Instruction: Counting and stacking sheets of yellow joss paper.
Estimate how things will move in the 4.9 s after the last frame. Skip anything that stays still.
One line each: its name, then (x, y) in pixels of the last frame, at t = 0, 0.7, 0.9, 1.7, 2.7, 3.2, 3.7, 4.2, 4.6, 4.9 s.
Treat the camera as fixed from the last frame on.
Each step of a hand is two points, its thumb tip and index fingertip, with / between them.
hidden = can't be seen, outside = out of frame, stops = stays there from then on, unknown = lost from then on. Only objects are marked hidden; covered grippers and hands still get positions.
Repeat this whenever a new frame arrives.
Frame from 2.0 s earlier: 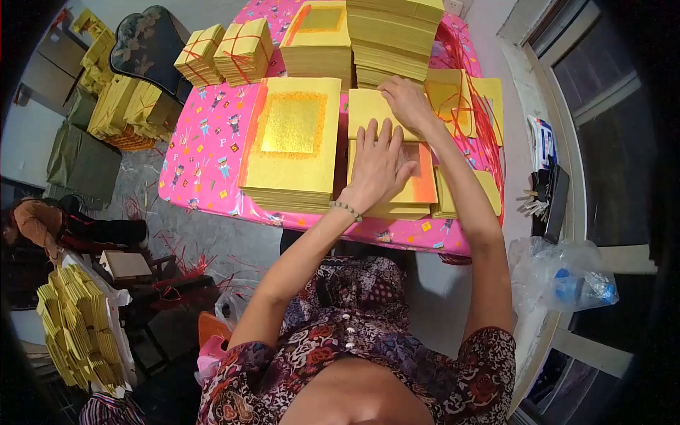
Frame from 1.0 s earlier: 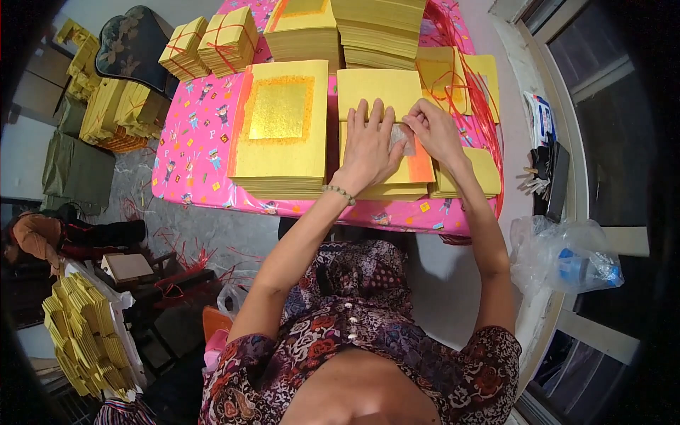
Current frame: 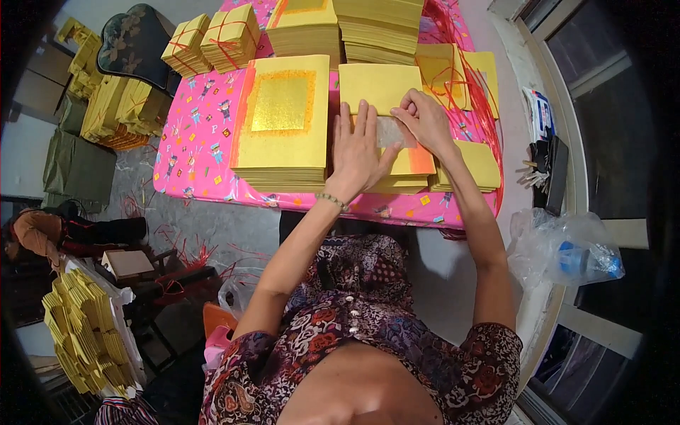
batch of yellow joss paper with silver foil: (380, 88) (379, 88) (380, 86) (416, 105) (463, 162) (461, 162) (463, 162) (457, 161) (460, 159) (452, 162)
left hand: (398, 144)/(373, 108) (391, 143)/(365, 107) (391, 140)/(368, 105) (386, 129)/(361, 95) (445, 222)/(454, 187) (437, 219)/(455, 190) (452, 216)/(462, 182) (451, 219)/(460, 183) (451, 215)/(464, 179) (446, 213)/(459, 188)
right hand: (393, 112)/(408, 111) (395, 114)/(406, 108) (398, 111)/(401, 96) (442, 130)/(458, 110) (488, 172)/(489, 164) (484, 170)/(487, 162) (483, 173)/(488, 165) (473, 171)/(484, 153) (481, 165)/(489, 148) (467, 156)/(462, 140)

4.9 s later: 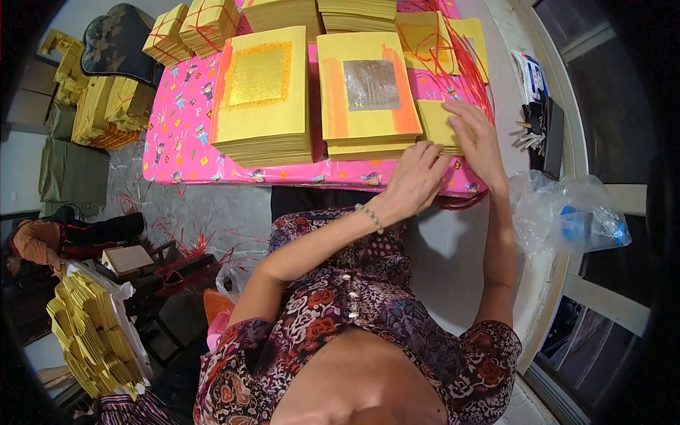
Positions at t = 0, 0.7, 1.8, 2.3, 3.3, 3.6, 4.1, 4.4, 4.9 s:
batch of yellow joss paper with silver foil: (370, 85) (367, 86) (368, 86) (358, 68) (354, 43) stops
left hand: (438, 178)/(450, 151) (385, 134)/(382, 124) (385, 130)/(380, 128) (386, 117)/(387, 105) (398, 104)/(378, 60) (402, 104)/(378, 61) (402, 105)/(379, 61) (401, 107)/(377, 63) (398, 105)/(374, 67)
right hand: (455, 117)/(450, 102) (419, 128)/(420, 122) (420, 124)/(421, 123) (409, 106)/(407, 98) (378, 33)/(380, 28) (355, 36)/(354, 35) stops

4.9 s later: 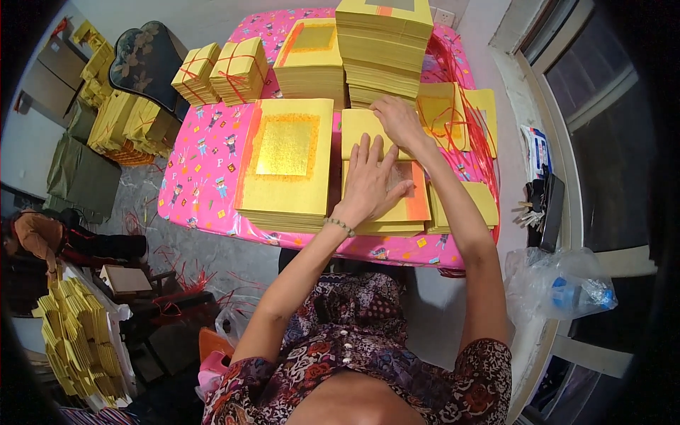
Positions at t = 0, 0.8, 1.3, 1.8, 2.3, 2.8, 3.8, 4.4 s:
batch of yellow joss paper with silver foil: (377, 130) (382, 130) (382, 130) (381, 134) (381, 132) (388, 133) (473, 182) (460, 197)
left hand: (411, 185)/(393, 145) (405, 189)/(392, 148) (406, 189)/(392, 148) (395, 190)/(374, 149) (392, 182)/(372, 145) (390, 171)/(363, 152) (462, 237)/(452, 209) (439, 260)/(452, 227)
right hand: (376, 113)/(375, 109) (403, 178)/(401, 150) unknown

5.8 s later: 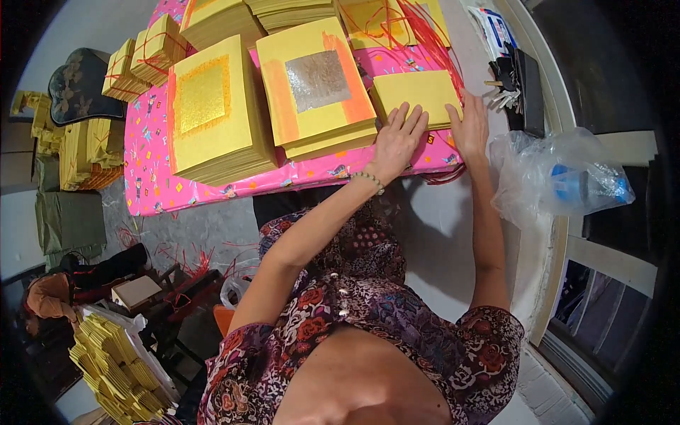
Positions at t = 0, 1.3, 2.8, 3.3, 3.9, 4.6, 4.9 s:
batch of yellow joss paper with silver foil: (416, 99) (411, 95) (408, 100) (401, 98) (430, 93) stops
left hand: (413, 135)/(424, 112) (416, 175)/(424, 138) (413, 168)/(420, 131) (383, 168)/(391, 148) (330, 129)/(329, 119) (328, 121)/(325, 119) (329, 123)/(325, 120)
right hand: (451, 104)/(460, 90) (409, 75)/(407, 55) unknown

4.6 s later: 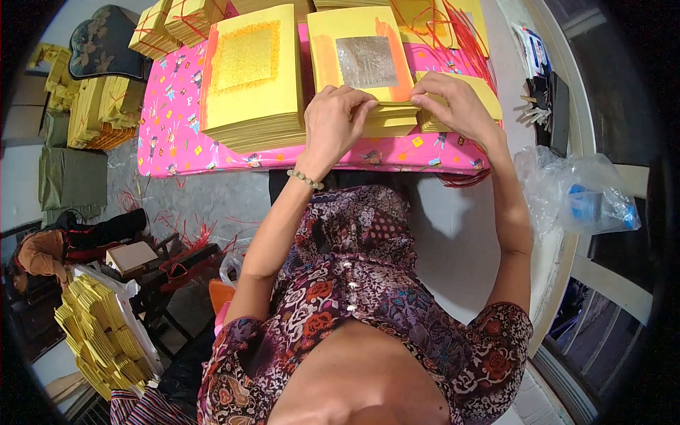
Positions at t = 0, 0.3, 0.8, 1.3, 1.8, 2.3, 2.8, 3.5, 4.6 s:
batch of yellow joss paper with silver foil: (363, 62) (364, 62) (364, 62) (365, 63) (364, 62) (362, 55) (362, 50) (361, 50) (362, 38)
left hand: (372, 104)/(368, 102) (372, 106)/(368, 103) (376, 112)/(370, 104) (376, 110)/(368, 105) (370, 101)/(367, 97) (367, 96)/(372, 74) (355, 88)/(366, 69) (360, 91)/(365, 79) (386, 91)/(387, 55)
right hand: (416, 101)/(420, 96) (414, 106)/(420, 95) (414, 102)/(418, 96) (415, 102)/(418, 96) (412, 100)/(410, 78) (408, 84)/(402, 69) (404, 74)/(411, 35) (404, 81)/(398, 58) (393, 29)/(394, 26)

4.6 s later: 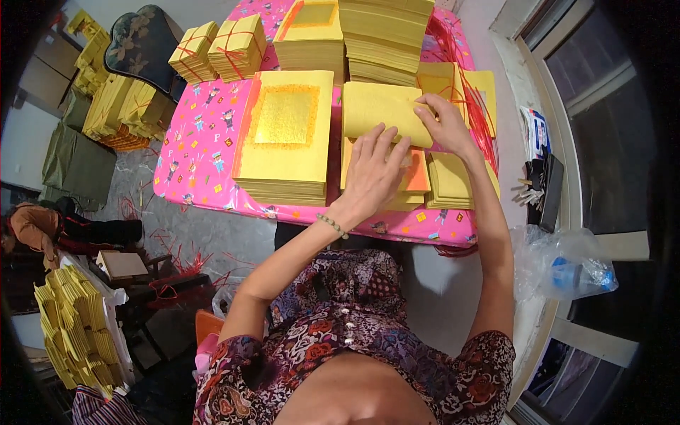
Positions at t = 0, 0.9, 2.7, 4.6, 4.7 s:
left hand: (401, 170)/(409, 138) (407, 159)/(402, 119) (385, 139)/(396, 117) (386, 157)/(382, 127) (386, 157)/(381, 127)
right hand: (416, 110)/(417, 106) (389, 90)/(387, 84) (385, 89)/(385, 83) (409, 156)/(401, 129) (409, 156)/(401, 129)

